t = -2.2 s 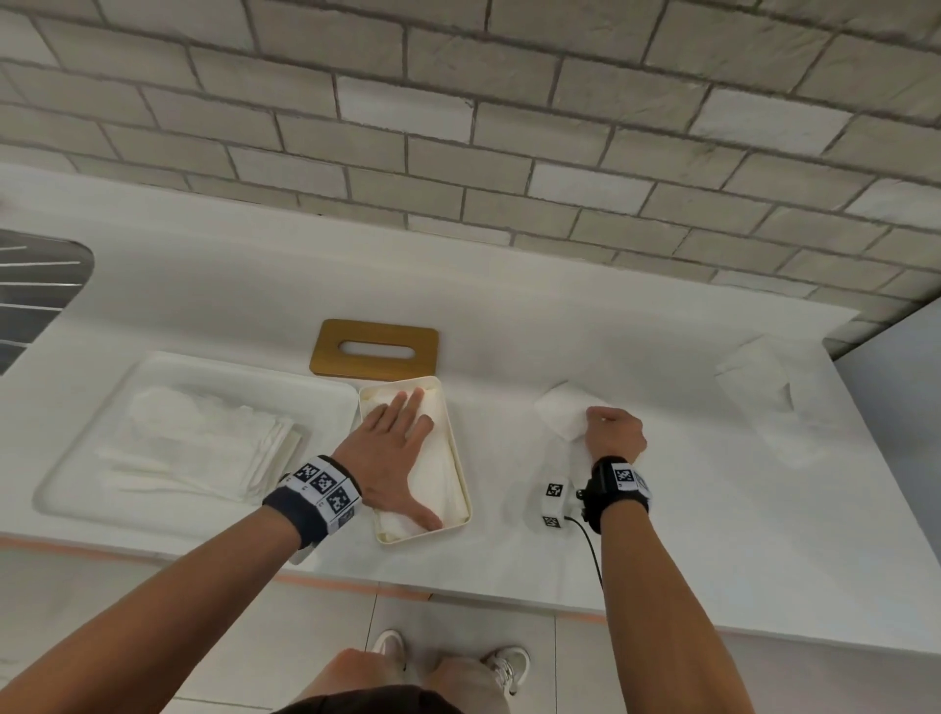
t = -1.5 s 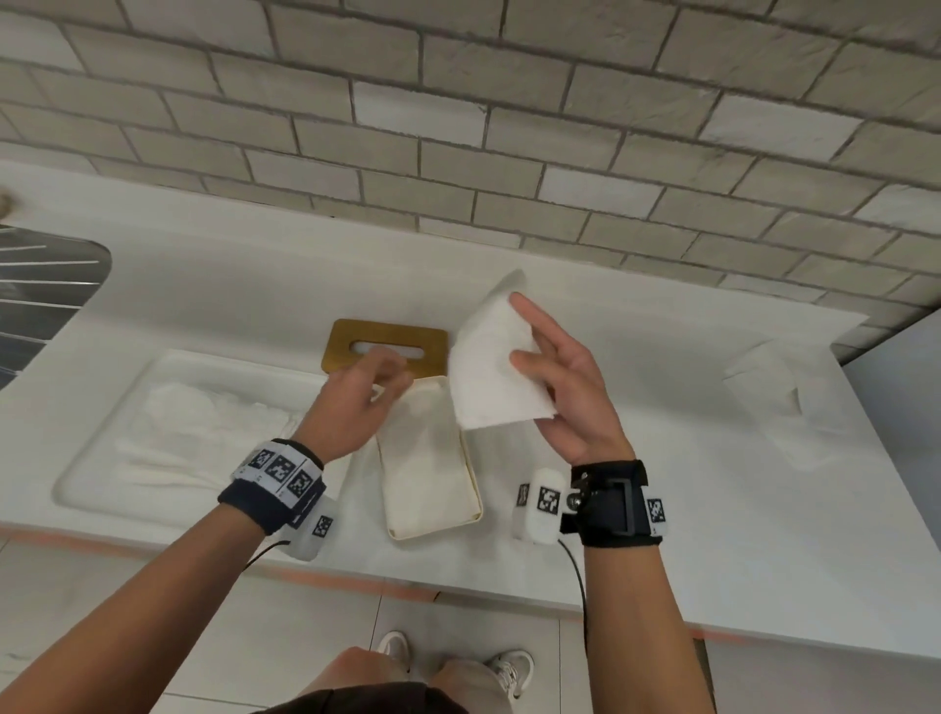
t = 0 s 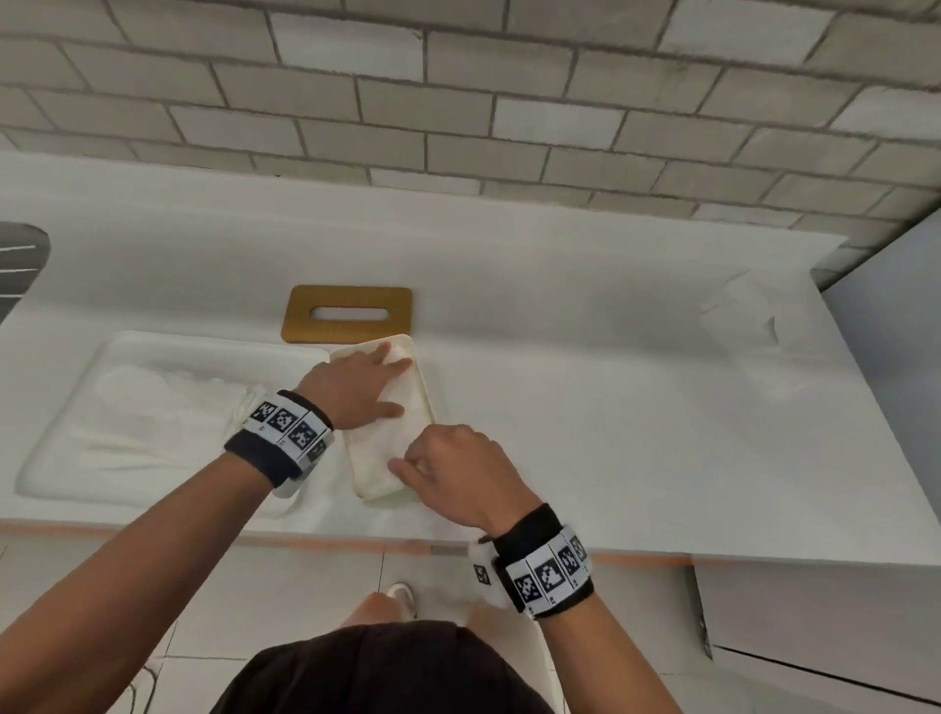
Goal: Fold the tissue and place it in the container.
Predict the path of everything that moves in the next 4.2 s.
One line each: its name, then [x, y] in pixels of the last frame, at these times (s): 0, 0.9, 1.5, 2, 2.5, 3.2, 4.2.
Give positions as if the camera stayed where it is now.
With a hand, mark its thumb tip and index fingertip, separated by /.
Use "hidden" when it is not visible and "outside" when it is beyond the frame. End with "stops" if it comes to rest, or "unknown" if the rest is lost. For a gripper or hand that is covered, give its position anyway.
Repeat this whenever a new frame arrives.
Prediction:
small bunch of white tissues: [757, 339] [757, 339] [743, 317] [762, 320] [699, 390] [685, 372] [763, 311]
white tissue sheet: hidden [908, 284] [908, 284] [908, 284] [908, 284] [767, 313] hidden
left hand: [405, 408]/[409, 353] [675, 404]/[682, 402] [687, 388]/[664, 369] [676, 370]/[682, 368] [678, 331]/[684, 357] [682, 339]/[663, 335] [764, 306]/[750, 291]
right hand: [393, 464]/[409, 479] [744, 380]/[746, 357] [759, 348]/[785, 351] [790, 339]/[784, 297] [722, 393]/[724, 348] [732, 333]/[734, 317] [792, 292]/[791, 293]

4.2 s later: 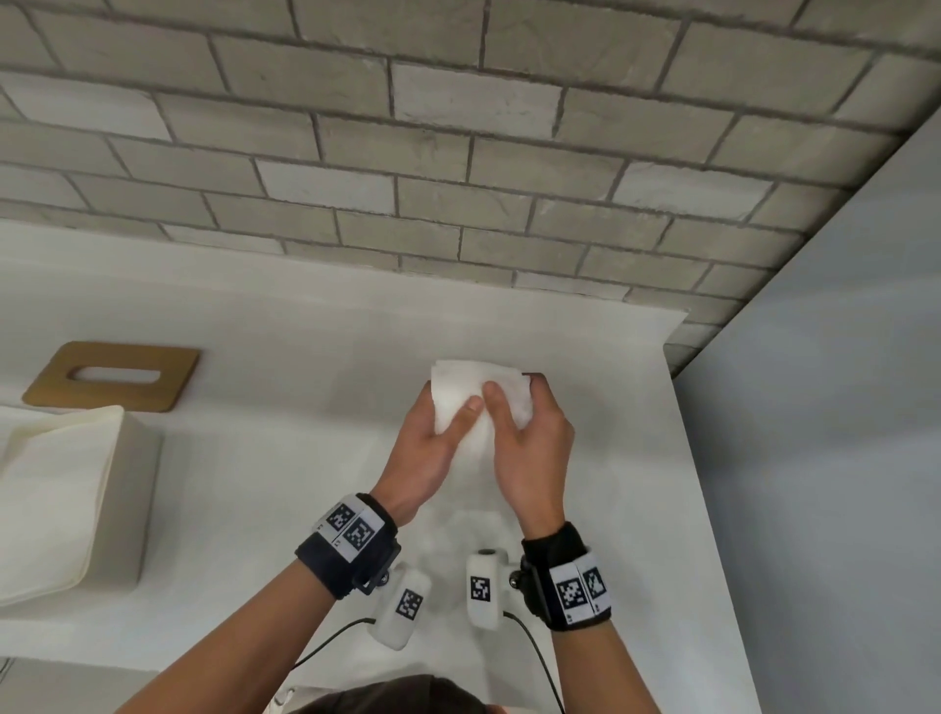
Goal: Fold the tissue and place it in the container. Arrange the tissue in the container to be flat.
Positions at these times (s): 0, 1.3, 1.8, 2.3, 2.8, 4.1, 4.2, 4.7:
small bunch of white tissues: [478, 400] [452, 476] [325, 431] [8, 459] [27, 505] [28, 484] outside outside
left hand: [469, 397]/[471, 376] [424, 492]/[421, 465] [282, 403]/[278, 392] outside [19, 452]/[52, 407] outside/[70, 447] outside/[26, 441] outside
right hand: [494, 382]/[502, 382] [488, 509]/[507, 444] [371, 490]/[355, 452] [33, 518]/[3, 488] [5, 571]/[16, 531] outside outside outside

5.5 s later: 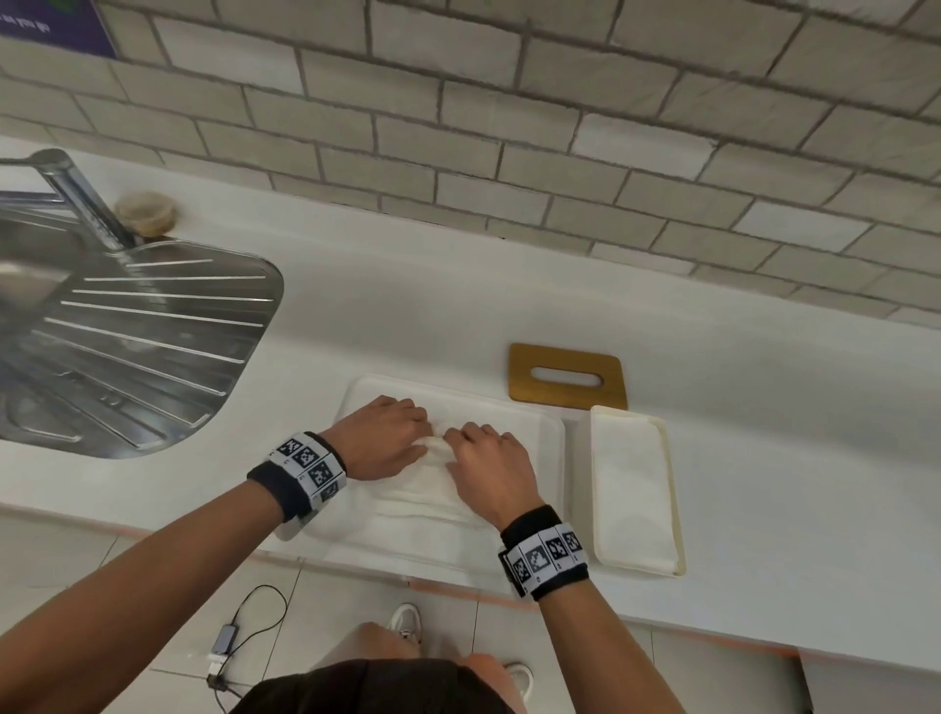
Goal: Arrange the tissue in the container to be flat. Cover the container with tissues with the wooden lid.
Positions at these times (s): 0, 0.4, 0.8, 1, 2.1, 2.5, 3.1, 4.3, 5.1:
wooden lid with slot: [566, 377] [566, 377] [566, 377] [566, 377] [566, 377] [566, 377] [566, 377] [566, 377] [587, 379]
thick stack of white tissues: [426, 468] [596, 394] [627, 483] [628, 489] [631, 472] [665, 494] hidden hidden hidden
thin stack of white tissues: hidden [458, 472] [458, 472] [458, 472] [475, 471] [592, 416] [650, 494] [649, 497] [660, 485]
left hand: [427, 447]/[428, 435] [463, 357]/[451, 314] [614, 490]/[612, 463] [607, 497]/[615, 471] [460, 432]/[456, 435] [539, 395]/[542, 416] [612, 485]/[606, 448] [633, 521]/[653, 443] [610, 369]/[597, 369]
right hand: [448, 461]/[450, 433] [619, 397]/[630, 375] [659, 498]/[674, 465] [669, 505]/[678, 465] [605, 493]/[619, 441] [581, 445]/[583, 412] [681, 509]/[698, 468] [647, 603]/[616, 585] [660, 515]/[652, 486]

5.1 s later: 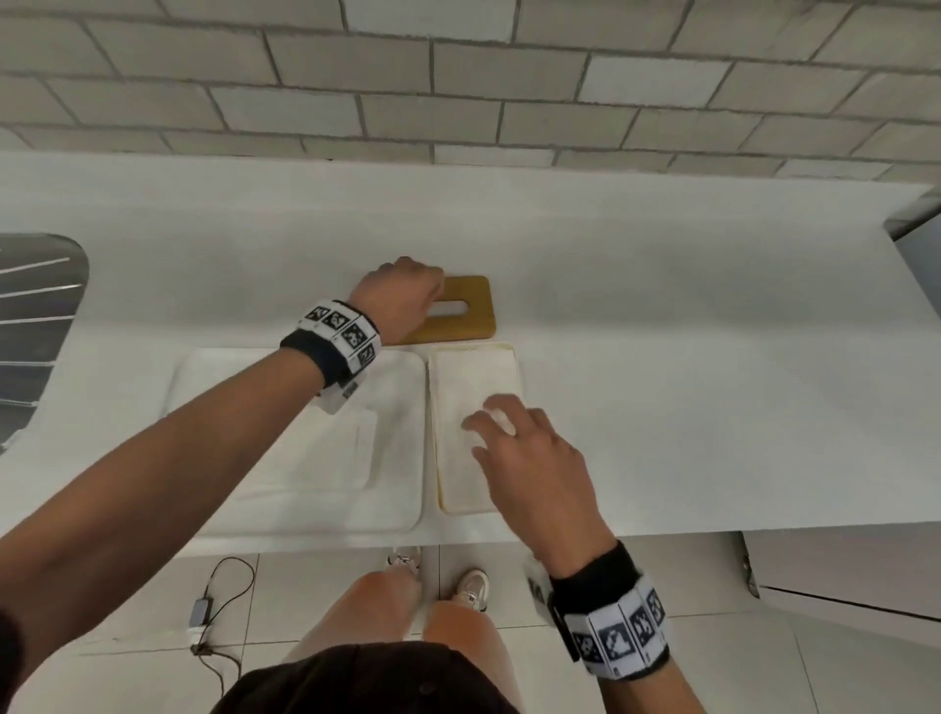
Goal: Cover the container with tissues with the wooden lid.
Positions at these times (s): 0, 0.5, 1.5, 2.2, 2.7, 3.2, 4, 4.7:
wooden lid with slot: [444, 308] [412, 287] [526, 513] [489, 504] [482, 464] [494, 491] [490, 468] [491, 461]
left hand: [438, 295]/[432, 297] [411, 334]/[408, 314] [416, 402]/[471, 407] [479, 353]/[467, 349] [489, 344]/[471, 340] [472, 397]/[451, 353] [466, 403]/[454, 358] [458, 398]/[450, 359]
right hand: [477, 450]/[470, 421] [468, 484]/[438, 385] [493, 442]/[525, 393] [496, 428]/[539, 398] [491, 409]/[530, 378] [503, 438]/[519, 389] [485, 379]/[478, 339] [474, 409]/[479, 410]

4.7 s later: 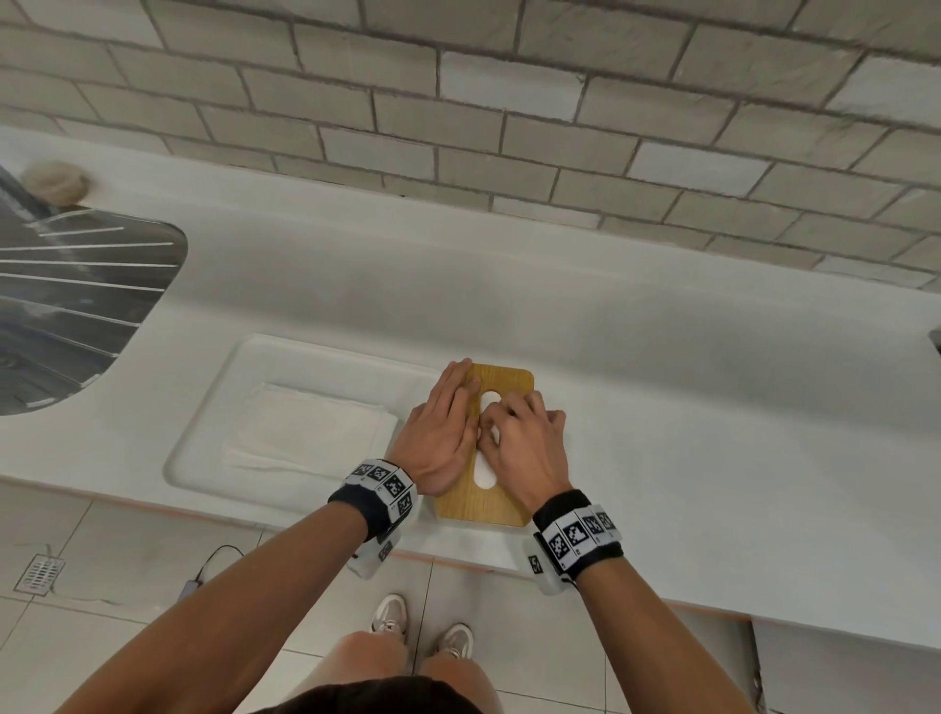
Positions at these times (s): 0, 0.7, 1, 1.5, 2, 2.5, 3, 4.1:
thin stack of white tissues: [485, 439] [486, 443] [487, 439] [487, 439] [486, 437] [490, 439] [488, 409] [483, 417]
left hand: [473, 415]/[472, 380] [473, 415]/[472, 378] [474, 415]/[471, 377] [473, 415]/[471, 380] [473, 413]/[472, 378] [473, 429]/[477, 414] [482, 458]/[486, 471] [465, 483]/[470, 486]
right hand: [485, 429]/[490, 432] [485, 431]/[490, 433] [501, 424]/[510, 424] [494, 441]/[489, 425] [494, 424]/[502, 414] [490, 382]/[501, 395] [498, 371]/[502, 390] [521, 358]/[515, 356]

